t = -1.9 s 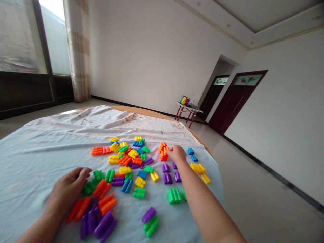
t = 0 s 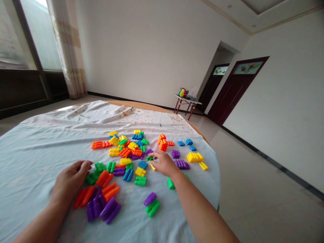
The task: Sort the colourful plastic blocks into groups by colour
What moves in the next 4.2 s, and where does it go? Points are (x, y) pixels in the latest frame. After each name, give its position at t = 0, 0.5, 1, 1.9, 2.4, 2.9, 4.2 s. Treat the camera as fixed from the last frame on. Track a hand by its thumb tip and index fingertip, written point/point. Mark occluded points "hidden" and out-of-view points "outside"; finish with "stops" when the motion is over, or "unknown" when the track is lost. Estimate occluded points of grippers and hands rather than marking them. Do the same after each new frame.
short green plastic block: (150, 158) (182, 168) (180, 177) (175, 180) (184, 175) (185, 179) (185, 179)
green plastic block: (185, 180) (185, 180) (185, 180) hidden hidden (175, 196) (175, 194)
green plastic block: (153, 208) (153, 208) (153, 208) (153, 208) (153, 208) (153, 208) (140, 191)
purple plastic block: (150, 199) (150, 199) (150, 199) (150, 199) (150, 199) (150, 199) (137, 184)
right hand: (151, 163)/(148, 157) (186, 174)/(181, 167) (186, 183)/(180, 177) (177, 187)/(173, 177) (185, 181)/(182, 170) (179, 206)/(174, 196) (137, 199)/(144, 182)

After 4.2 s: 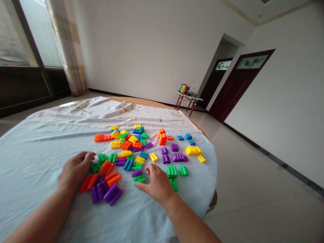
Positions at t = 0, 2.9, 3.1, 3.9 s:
green plastic block: (140, 180) (178, 171) stops
white tablecloth: (105, 147) (105, 147) (105, 147) (126, 140)
left hand: (93, 154)/(95, 155) (130, 136)/(131, 136) (148, 134)/(150, 132) (150, 132)/(149, 130)
right hand: (136, 186)/(143, 171) (207, 150)/(202, 146) (202, 147)/(199, 144) (198, 144)/(196, 141)

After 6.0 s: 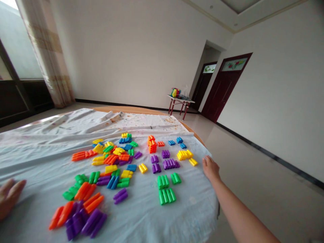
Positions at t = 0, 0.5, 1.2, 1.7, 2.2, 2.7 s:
green plastic block: (124, 183) (124, 183) (122, 185) (160, 173) (166, 196) (159, 199)
right hand: (204, 159)/(204, 156) (130, 182)/(125, 177) (125, 193)/(122, 185) (164, 180)/(162, 173) (168, 204)/(165, 197) (150, 200)/(146, 193)

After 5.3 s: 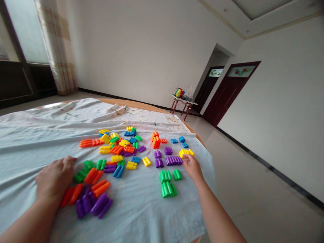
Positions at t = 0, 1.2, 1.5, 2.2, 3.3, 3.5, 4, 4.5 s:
purple plastic block: (102, 206) (120, 198) (121, 200) (159, 152) stops
purple plastic block: (84, 206) (84, 206) (84, 206) (84, 206) (84, 206) (84, 206) (108, 195) (127, 186)
orange plastic block: (101, 188) (101, 188) (101, 188) (101, 188) (101, 188) (100, 192) (118, 180) (132, 171)
orange plastic block: (93, 177) (93, 177) (93, 177) (93, 177) (93, 177) (93, 177) (108, 172) (121, 168)
orange plastic block: (72, 194) (72, 194) (72, 194) (72, 194) (72, 194) (72, 194) (93, 182) (119, 171)
right hand: (186, 161)/(182, 156) (118, 211)/(118, 198) (123, 208)/(117, 196) (159, 152)/(161, 149) (131, 171)/(127, 165) (91, 201)/(90, 186) (87, 202)/(85, 192) (125, 173)/(121, 168)

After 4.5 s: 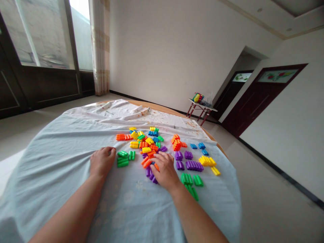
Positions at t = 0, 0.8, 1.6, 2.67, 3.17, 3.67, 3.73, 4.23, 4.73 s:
purple plastic block: (154, 178) (152, 179) (156, 180) (181, 163) stops
orange plastic block: (156, 166) (154, 168) (154, 168) (154, 168) (154, 168) (154, 167) (154, 167) (153, 180) (153, 181)
orange plastic block: (147, 162) (152, 154) stops
right hand: (152, 167)/(149, 162) (153, 175)/(153, 175) (156, 187)/(155, 173) (186, 166)/(180, 158) (183, 164)/(178, 158) (155, 170)/(153, 165) (156, 170)/(154, 165) (155, 183)/(155, 176) (153, 187)/(152, 178)

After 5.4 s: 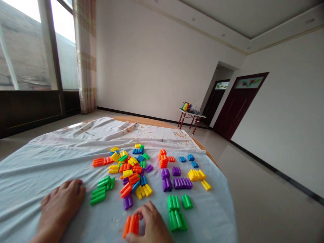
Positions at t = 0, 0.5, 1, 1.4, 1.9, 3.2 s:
orange plastic block: (131, 226) (166, 149) (164, 149) (164, 150) stops
orange plastic block: (126, 190) (126, 190) (126, 190) (126, 190) (125, 194) (121, 202)
right hand: (130, 239)/(134, 218) (166, 152)/(167, 148) (164, 152)/(164, 149) (152, 155)/(150, 151) (135, 189)/(128, 184) (130, 204)/(122, 202)

